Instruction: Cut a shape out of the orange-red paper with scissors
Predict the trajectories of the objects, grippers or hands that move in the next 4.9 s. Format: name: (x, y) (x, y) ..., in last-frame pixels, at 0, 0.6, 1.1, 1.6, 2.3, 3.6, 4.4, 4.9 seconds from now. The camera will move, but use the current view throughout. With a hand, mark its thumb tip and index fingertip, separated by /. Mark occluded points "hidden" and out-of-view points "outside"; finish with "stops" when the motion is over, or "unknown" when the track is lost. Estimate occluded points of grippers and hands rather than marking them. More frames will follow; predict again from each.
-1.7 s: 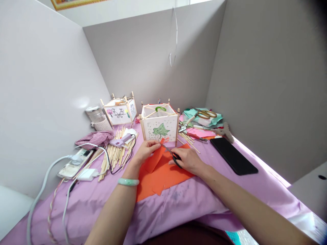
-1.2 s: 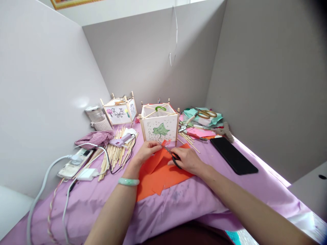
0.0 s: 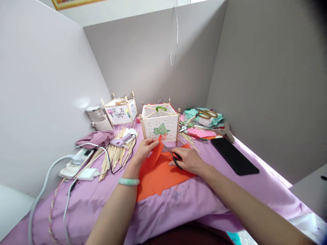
left hand: (160, 142)/(161, 144) (161, 143)/(162, 144) (162, 145)/(162, 147) (162, 145)/(161, 148) (164, 146)/(164, 149) (165, 147)/(165, 150) (162, 144)/(163, 145) (162, 144)/(163, 145)

